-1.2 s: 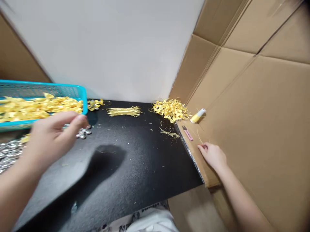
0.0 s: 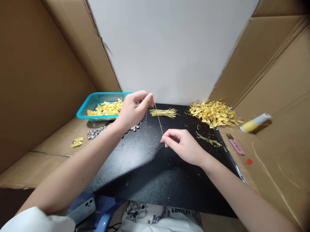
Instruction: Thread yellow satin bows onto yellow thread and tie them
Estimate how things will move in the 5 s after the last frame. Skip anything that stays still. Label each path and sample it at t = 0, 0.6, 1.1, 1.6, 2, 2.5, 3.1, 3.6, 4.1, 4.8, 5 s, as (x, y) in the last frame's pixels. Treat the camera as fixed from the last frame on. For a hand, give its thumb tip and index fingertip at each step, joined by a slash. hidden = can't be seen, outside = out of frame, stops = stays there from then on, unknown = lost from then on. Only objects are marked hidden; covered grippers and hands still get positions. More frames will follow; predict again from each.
yellow thread strand: (159, 120) (152, 124) (146, 105) (137, 100) (101, 75) (151, 119) (159, 138) (161, 123) (162, 132) (160, 116) (166, 116)
left hand: (153, 96)/(152, 108) (152, 48)/(149, 75) (148, 46)/(144, 81) (95, 9)/(103, 54) (91, 12)/(93, 46) (155, 102)/(147, 115) (156, 113)/(151, 123) (155, 109)/(149, 122) (161, 113)/(157, 123) (145, 140)/(144, 144) (146, 117)/(145, 117)
right hand: (164, 138)/(163, 145) (170, 129)/(166, 128) (143, 121)/(143, 126) (164, 149)/(164, 152) (191, 143)/(189, 143) (155, 98)/(153, 100) (152, 122)/(152, 124) (159, 132)/(161, 142) (159, 109)/(159, 114) (174, 83)/(176, 90) (181, 71)/(181, 77)

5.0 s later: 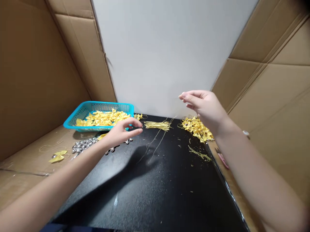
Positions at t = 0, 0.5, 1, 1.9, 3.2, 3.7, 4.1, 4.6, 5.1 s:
yellow thread strand: (165, 132) (165, 142) (160, 135) (124, 95) (135, 94) (175, 152) (223, 198) (228, 206) (172, 161)
left hand: (143, 131)/(142, 131) (176, 111)/(175, 108) (173, 90)/(171, 95) (127, 49)/(126, 56) (145, 60)/(142, 69) (195, 110)/(185, 116) (238, 176)/(231, 175) (237, 173)/(224, 176) unknown
right hand: (179, 95)/(179, 99) (173, 107)/(169, 114) (167, 103)/(161, 106) (163, 152)/(158, 148) (159, 123)/(158, 114) (191, 110)/(173, 118) (229, 176)/(219, 168) (237, 193)/(228, 195) (214, 193)/(214, 198)

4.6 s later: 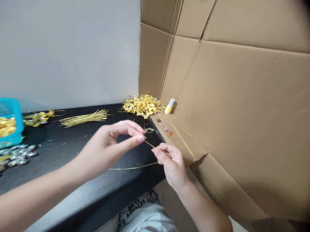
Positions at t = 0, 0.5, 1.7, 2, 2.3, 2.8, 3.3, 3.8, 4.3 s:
yellow thread strand: (144, 166) (110, 153) (98, 144) (100, 144) (99, 142) (97, 144) (100, 147) (98, 146) (97, 146)
right hand: (155, 151)/(152, 155) (153, 157)/(155, 161) (127, 144)/(126, 137) (127, 141)/(124, 134) (128, 139)/(126, 142) (129, 143)/(129, 147) (126, 143)/(128, 147) (126, 149)/(126, 147) (126, 148)/(129, 148)

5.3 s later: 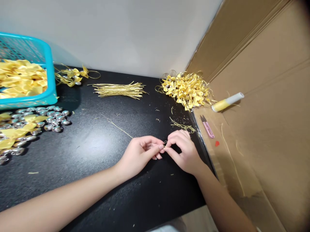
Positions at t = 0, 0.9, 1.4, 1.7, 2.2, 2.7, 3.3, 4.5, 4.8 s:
left hand: (164, 146)/(165, 147) (165, 145)/(164, 147) (165, 144)/(162, 152) (165, 145)/(160, 153) (164, 141)/(160, 151) (165, 142)/(162, 149) (162, 140)/(163, 146) (165, 147)/(162, 151) (168, 148)/(166, 152)

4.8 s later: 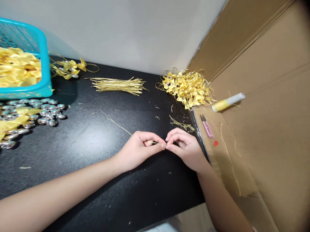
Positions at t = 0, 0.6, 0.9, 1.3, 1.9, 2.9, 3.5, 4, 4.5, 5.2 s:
yellow thread strand: (129, 133) (130, 134) (130, 134) (129, 134) (130, 134) (131, 135) (129, 132) (135, 137) stops
left hand: (167, 146)/(165, 150) (167, 147)/(164, 152) (167, 148)/(163, 153) (165, 146)/(163, 151) (164, 146)/(162, 151) (166, 147)/(162, 152) (165, 148)/(172, 135) (162, 145)/(151, 156) (161, 146)/(151, 157) (160, 145)/(154, 155)
right hand: (165, 145)/(169, 149) (162, 157)/(166, 141) (162, 148)/(161, 147) (167, 144)/(169, 146) (169, 143)/(172, 143) (185, 134)/(195, 135) (174, 144)/(184, 140) (169, 144)/(174, 144) (163, 149)/(162, 149) (199, 123)/(203, 119)

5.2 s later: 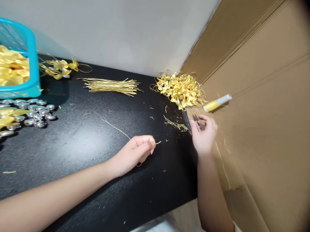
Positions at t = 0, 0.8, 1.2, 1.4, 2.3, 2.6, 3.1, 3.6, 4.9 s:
yellow thread strand: (127, 136) (125, 137) (124, 135) (126, 136) (126, 136) (126, 136) (129, 141) (128, 141) (249, 61)
pink thread snips: (198, 124) (197, 118) (170, 140) (167, 142) (167, 141) (181, 127) (199, 123) (199, 126) (199, 126)
left hand: (154, 144)/(148, 153) (156, 144)/(156, 154) (156, 141)/(155, 153) (156, 142)/(155, 154) (157, 141)/(157, 153) (158, 141)/(157, 154) (162, 170)/(162, 181) (160, 188)/(157, 188) unknown
right hand: (191, 122)/(194, 119) (195, 121)/(194, 118) (167, 142)/(167, 145) (164, 145)/(165, 147) (162, 142)/(165, 148) (179, 127)/(177, 127) (197, 122)/(198, 123) (142, 133)/(141, 128) (222, 176)/(214, 184)

